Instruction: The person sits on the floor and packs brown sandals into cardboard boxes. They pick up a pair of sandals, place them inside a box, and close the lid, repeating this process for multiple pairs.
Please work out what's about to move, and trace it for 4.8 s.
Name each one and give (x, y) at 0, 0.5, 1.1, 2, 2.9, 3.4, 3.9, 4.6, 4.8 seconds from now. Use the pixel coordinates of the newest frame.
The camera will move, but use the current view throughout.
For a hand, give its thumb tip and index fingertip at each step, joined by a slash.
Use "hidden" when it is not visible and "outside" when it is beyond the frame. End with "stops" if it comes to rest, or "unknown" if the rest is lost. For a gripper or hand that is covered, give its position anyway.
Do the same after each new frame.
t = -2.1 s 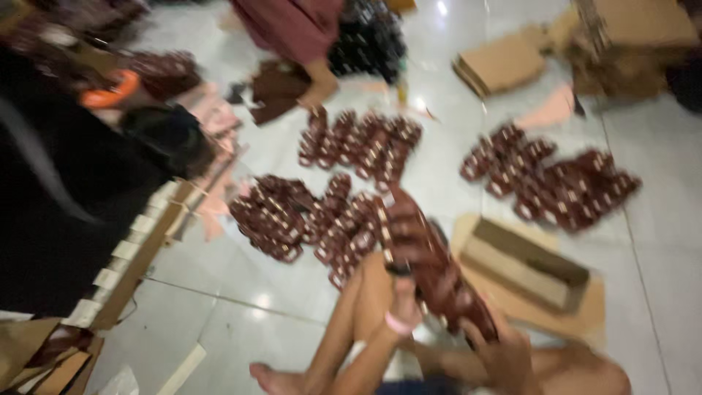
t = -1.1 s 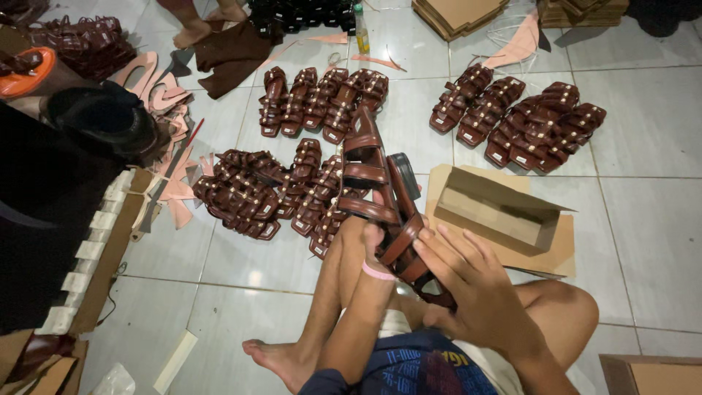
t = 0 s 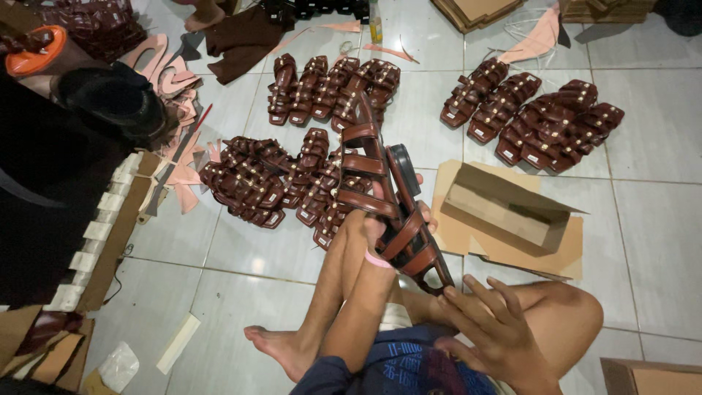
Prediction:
brown studded sandal: (369, 167) (377, 196) (400, 207) (472, 225) (441, 228) (429, 205) (427, 202) (407, 207) (434, 260)
brown studded sandal: (417, 236) (433, 251) (421, 295) (474, 302) (452, 329) (456, 330) (441, 295) (472, 286) (491, 324)
left hand: (363, 205)/(401, 174) (400, 228)/(406, 194) (406, 230)/(422, 199) (424, 235)/(398, 186) (427, 214)/(417, 191) (423, 210)/(418, 188) (420, 192)/(413, 174) (370, 194)/(377, 176) (381, 242)/(410, 222)
right hand: (435, 340)/(441, 299) (441, 324)/(465, 271) (399, 302)/(409, 233) (496, 288)/(468, 250) (480, 311)/(427, 306) (427, 262)/(432, 200) (436, 312)/(434, 253) (495, 336)/(471, 317) (507, 334)/(479, 315)

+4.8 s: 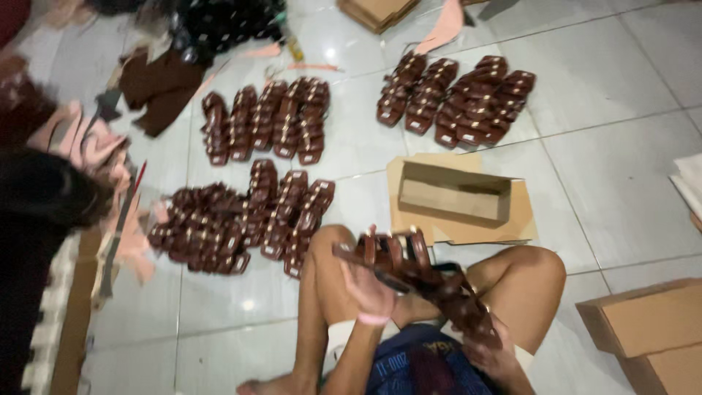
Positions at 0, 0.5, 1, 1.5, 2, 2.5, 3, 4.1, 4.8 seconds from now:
brown studded sandal: (393, 261) (424, 237) (455, 211) (447, 206) (447, 206) hidden hidden hidden hidden
brown studded sandal: (463, 305) (527, 317) (562, 340) (495, 267) (456, 191) (451, 200) (441, 198) (439, 201) (422, 208)
cardboard shoe box: (455, 195) (455, 195) (455, 195) (455, 195) (455, 195) (455, 195) (455, 195) (437, 192) (424, 198)
left hand: (338, 258)/(362, 230) (379, 229)/(377, 208) (422, 218)/(424, 203) (443, 237)/(456, 229) (419, 207)/(419, 188) (410, 199)/(410, 188) (402, 204)/(404, 193) (405, 216)/(407, 195) (407, 219)/(389, 190)
right hand: (478, 311)/(451, 299) (568, 336)/(550, 322) (611, 366)/(585, 346) (537, 298)/(519, 264) (486, 215)/(479, 194) (494, 209)/(492, 191) (478, 209)/(474, 198) (472, 218)/(473, 187) (429, 188)/(418, 164)

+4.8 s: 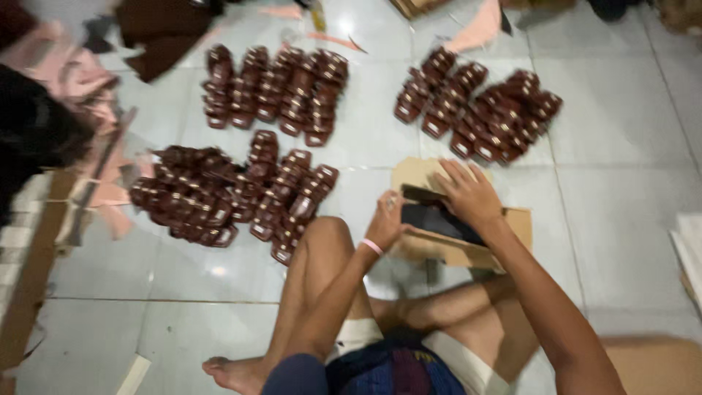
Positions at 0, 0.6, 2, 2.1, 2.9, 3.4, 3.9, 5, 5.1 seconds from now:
cardboard shoe box: (441, 214) (443, 217) (441, 218) (444, 214) (624, 294) (618, 294) stops
cardboard shoe box: (653, 362) (653, 362) (653, 362) (653, 362) (653, 362) (683, 345) (651, 343) stops
left hand: (415, 229)/(402, 197) (399, 227)/(400, 204) (432, 240)/(437, 234) (428, 239)/(436, 232) (419, 226)/(425, 224) (417, 238)/(419, 230) (412, 240)/(414, 231) (431, 252)/(444, 243) (430, 248)/(434, 214)
right hand: (445, 202)/(438, 176) (465, 248)/(440, 224) (461, 254)/(457, 223) (450, 243)/(461, 194) (607, 290)/(656, 313) (604, 352)/(665, 342) outside (507, 286)/(510, 267) (502, 267)/(511, 247)

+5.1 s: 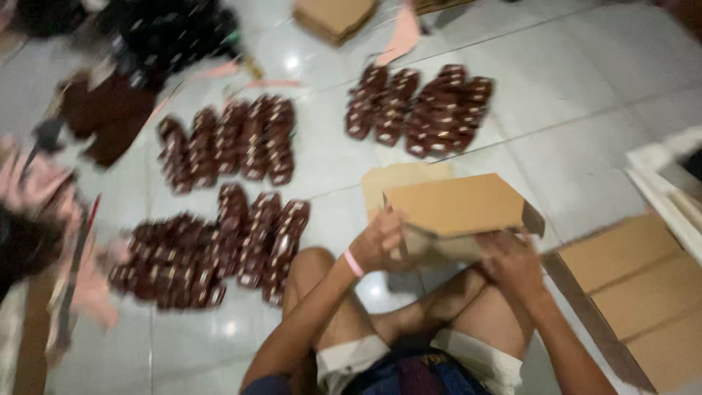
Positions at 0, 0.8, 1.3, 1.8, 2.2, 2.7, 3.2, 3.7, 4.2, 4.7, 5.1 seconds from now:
brown studded sandal: (279, 274) (279, 274) (279, 274) (279, 274) (279, 274) (275, 278) (273, 262) (375, 284) (376, 277) (379, 292) (388, 303)
brown studded sandal: (291, 227) (291, 227) (291, 227) (291, 227) (291, 227) (285, 235) (303, 194) (508, 258) (493, 323) (456, 341) (460, 377)
cardboard shoe box: (458, 214) (430, 233) (425, 237) (426, 241) (420, 224) (423, 227) (415, 229) (426, 221) stops
left hand: (410, 259)/(404, 227) (390, 232)/(396, 220) (401, 248)/(393, 242) (390, 233)/(386, 228) (290, 275)/(283, 256) (250, 297)/(255, 290) (235, 300)/(233, 287) (306, 275)/(306, 274) (293, 279)/(292, 279) (286, 299)/(289, 295) (303, 300)/(304, 296)
right hand: (480, 262)/(483, 241) (461, 231)/(469, 221) (461, 235)/(461, 230) (468, 220)/(480, 216) (455, 256)/(465, 240) (472, 245)/(479, 236) (457, 238)/(466, 219) (591, 265)/(558, 247) (538, 285)/(527, 289) (481, 289)/(481, 278) (450, 326)/(439, 306)

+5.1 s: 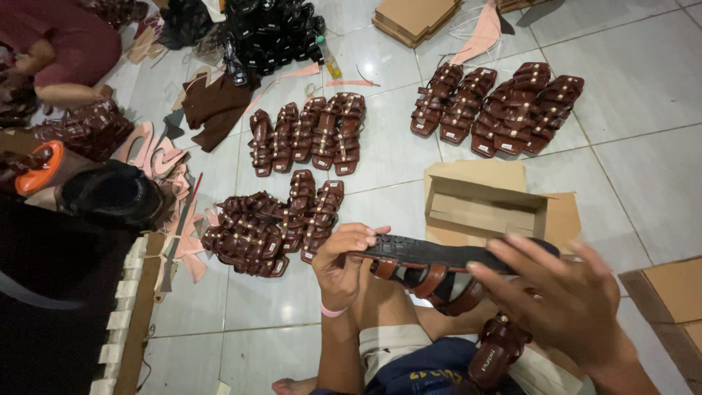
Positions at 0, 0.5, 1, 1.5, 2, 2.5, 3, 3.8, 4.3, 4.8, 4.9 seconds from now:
brown studded sandal: (441, 263) (456, 235) (464, 227) (483, 199) (478, 214) (473, 175) stops
brown studded sandal: (497, 351) (497, 351) (497, 351) (515, 328) (496, 298) (483, 229) (490, 230) (493, 226) (507, 221) (513, 225) (515, 227)
left hand: (363, 249)/(364, 246) (405, 248)/(376, 189) (406, 219)/(384, 191) (502, 359)/(487, 309) (467, 321)/(469, 294) (444, 252)/(446, 233) (439, 257)/(439, 237) (454, 256)/(454, 221) (461, 256)/(452, 224) (463, 254)/(459, 244) (462, 257)/(462, 247)
right hand: (503, 296)/(492, 271) (485, 239)/(472, 243) (497, 240)/(474, 246) (514, 212)/(510, 196) (508, 221)/(502, 207) (538, 210)/(527, 189) (552, 211)/(545, 192) (539, 240)/(531, 198) (508, 246)/(481, 230) (562, 237)/(553, 239) (557, 234)/(554, 237)

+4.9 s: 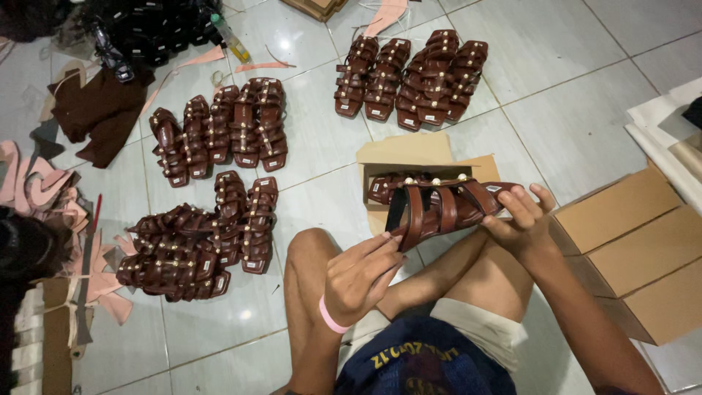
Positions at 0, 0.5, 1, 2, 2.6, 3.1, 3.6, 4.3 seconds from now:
brown studded sandal: (444, 213) (430, 197) (420, 180) (414, 181) (413, 179) (415, 190) (411, 193) hidden
cardboard shoe box: (418, 182) (418, 182) (418, 182) (418, 182) (413, 179) (415, 187) (418, 183) (427, 194)
left hand: (398, 259)/(397, 252) (391, 217)/(395, 185) (371, 201)/(380, 184) (369, 196)/(380, 184) (368, 199)/(379, 177) (379, 206)/(378, 174) (381, 209)/(378, 176) (389, 221)/(394, 208)
right hand: (482, 208)/(480, 215) (468, 220)/(455, 176) (454, 196)/(443, 178) (460, 198)/(450, 183) (455, 197)/(446, 175) (447, 202)/(449, 179) (394, 160)/(387, 133) (439, 222)/(415, 200)

